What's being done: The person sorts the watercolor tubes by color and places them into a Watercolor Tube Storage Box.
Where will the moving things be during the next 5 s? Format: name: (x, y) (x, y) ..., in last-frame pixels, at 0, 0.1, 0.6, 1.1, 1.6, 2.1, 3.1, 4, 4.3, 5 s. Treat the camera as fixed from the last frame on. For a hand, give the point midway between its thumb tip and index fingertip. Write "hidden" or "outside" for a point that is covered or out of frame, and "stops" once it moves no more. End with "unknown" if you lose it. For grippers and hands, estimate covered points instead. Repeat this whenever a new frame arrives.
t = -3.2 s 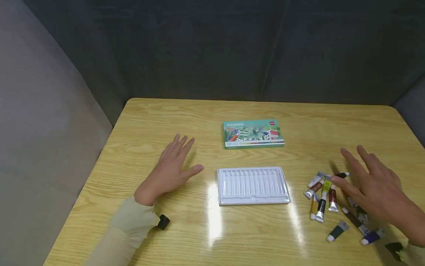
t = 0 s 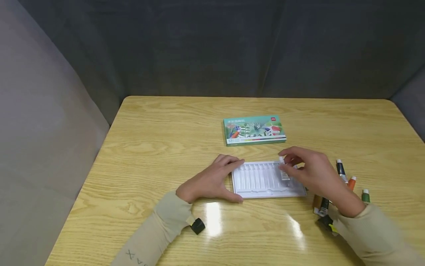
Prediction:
white paint tube: (284, 169) (279, 170) (254, 173) (243, 175) stops
right hand: (284, 162) (279, 162) (256, 164) (246, 165) (246, 168) (245, 172) (246, 171) (247, 175) (245, 175) (244, 183)

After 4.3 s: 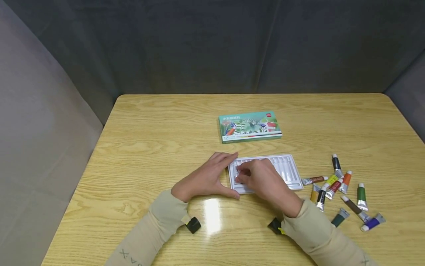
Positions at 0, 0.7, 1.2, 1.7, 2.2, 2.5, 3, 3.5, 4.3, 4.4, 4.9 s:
right hand: (242, 172) (240, 180) (242, 171) (252, 165) (269, 157) (281, 154) (301, 151) (321, 145) (338, 145) (335, 146) (323, 154)

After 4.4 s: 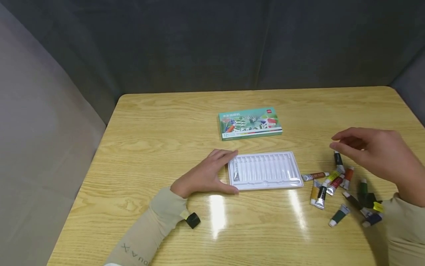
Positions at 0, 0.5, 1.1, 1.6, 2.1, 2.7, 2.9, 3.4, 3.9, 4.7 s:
lemon yellow paint tube: (331, 177) (331, 177) (331, 177) (331, 177) (334, 173) (322, 165) (314, 165) (298, 165) (280, 165) (253, 166)
right hand: (336, 142) (323, 150) (327, 160) (332, 178) (332, 175) (320, 166) (313, 165) (295, 163) (279, 160) (254, 160)

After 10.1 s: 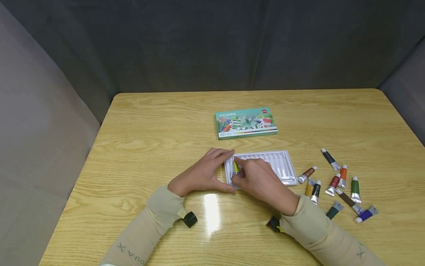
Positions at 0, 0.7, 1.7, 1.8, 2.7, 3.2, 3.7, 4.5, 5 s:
ochre yellow paint tube: (309, 190) (309, 190) hidden hidden (309, 191) (307, 191) (306, 191) (284, 178) (264, 172)
right hand: (241, 167) (241, 165) (278, 168) (281, 171) (306, 192) (305, 192) (305, 193) (282, 176) (264, 166)

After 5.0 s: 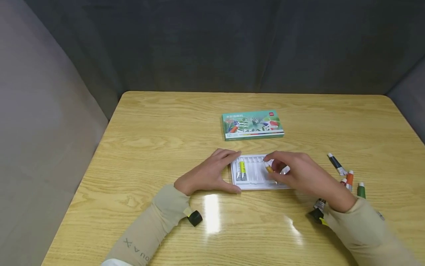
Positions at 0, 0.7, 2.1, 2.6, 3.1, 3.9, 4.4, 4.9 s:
ochre yellow paint tube: (272, 173) (254, 163) (247, 168) stops
right hand: (270, 168) (255, 158) (250, 163) (251, 164) (250, 165) (251, 165) (251, 164) (256, 163)

